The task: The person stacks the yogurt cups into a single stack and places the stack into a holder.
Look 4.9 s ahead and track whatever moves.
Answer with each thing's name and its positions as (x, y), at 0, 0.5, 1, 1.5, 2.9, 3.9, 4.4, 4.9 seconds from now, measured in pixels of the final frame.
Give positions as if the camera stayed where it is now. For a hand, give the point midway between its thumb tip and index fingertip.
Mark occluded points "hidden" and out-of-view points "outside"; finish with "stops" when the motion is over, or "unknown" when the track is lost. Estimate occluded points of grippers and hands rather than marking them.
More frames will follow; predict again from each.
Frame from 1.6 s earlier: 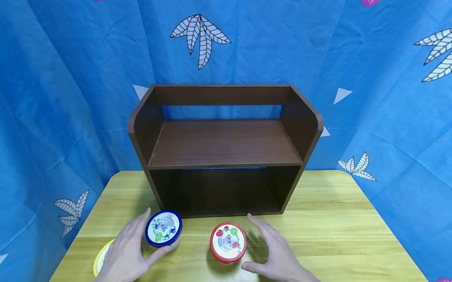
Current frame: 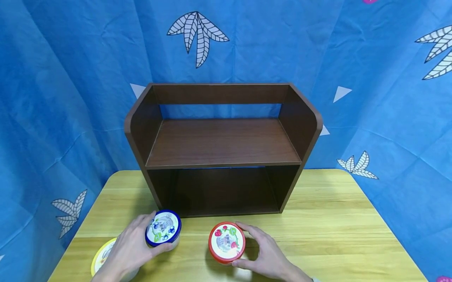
blue-lidded yogurt cup: (164, 231) (165, 229) (172, 228) (180, 226) (211, 225) (225, 231) stops
left hand: (168, 226) (169, 224) (177, 224) (185, 221) (215, 221) (227, 225) (228, 225) (224, 225)

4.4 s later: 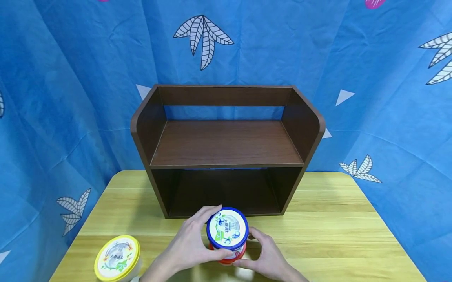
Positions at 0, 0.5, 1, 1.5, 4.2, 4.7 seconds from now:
left hand: (230, 226) (226, 225) (206, 229) (174, 231) unknown

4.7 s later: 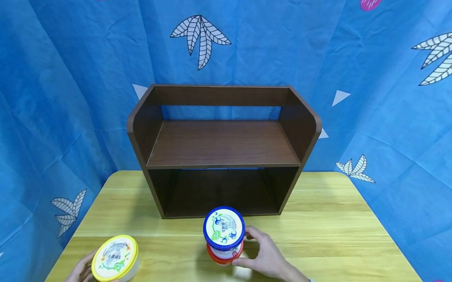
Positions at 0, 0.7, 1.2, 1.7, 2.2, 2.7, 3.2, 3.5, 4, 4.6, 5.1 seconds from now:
yellow-lidded yogurt cup: hidden (137, 250) (154, 241) (163, 228) (171, 220) (176, 212) (187, 208) (197, 209) (210, 213) (218, 215) (224, 216)

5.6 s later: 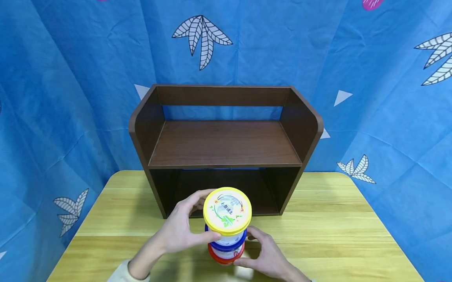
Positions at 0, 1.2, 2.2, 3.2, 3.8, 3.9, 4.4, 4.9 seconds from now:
left hand: (221, 210) (209, 224) (215, 240) (222, 240) stops
right hand: (236, 243) (235, 243) (235, 242) (235, 243) (245, 236) (250, 234) (271, 220) (294, 191)

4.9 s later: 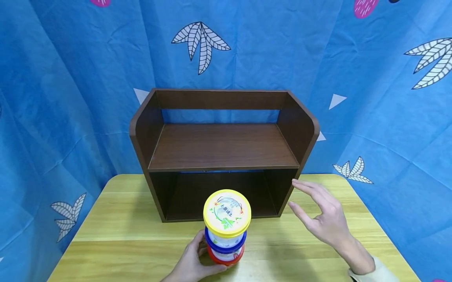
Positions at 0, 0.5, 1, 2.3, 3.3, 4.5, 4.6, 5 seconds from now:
blue-lidded yogurt cup: (226, 243) (226, 243) (226, 243) (226, 243) (223, 232) (217, 200) (218, 196) (219, 180)
yellow-lidded yogurt cup: (227, 219) (227, 219) (227, 219) (226, 219) (222, 206) (217, 169) (216, 164) (216, 144)
red-lidded yogurt cup: (226, 259) (226, 259) (226, 259) (226, 258) (225, 250) (220, 220) (220, 216) (222, 202)
left hand: (223, 240) (224, 240) (224, 241) (224, 241) (223, 236) (217, 210) (217, 206) (219, 194)
right hand: (292, 192) (314, 159) (315, 136) (311, 129) stops

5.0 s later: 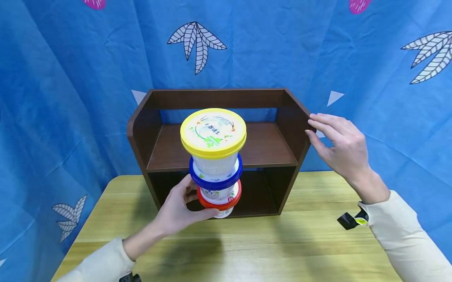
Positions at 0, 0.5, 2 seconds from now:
blue-lidded yogurt cup: (216, 179) (219, 166) hidden
yellow-lidded yogurt cup: (213, 143) (218, 126) hidden
red-lidded yogurt cup: (220, 201) (222, 190) hidden
left hand: (217, 193) (217, 181) unknown

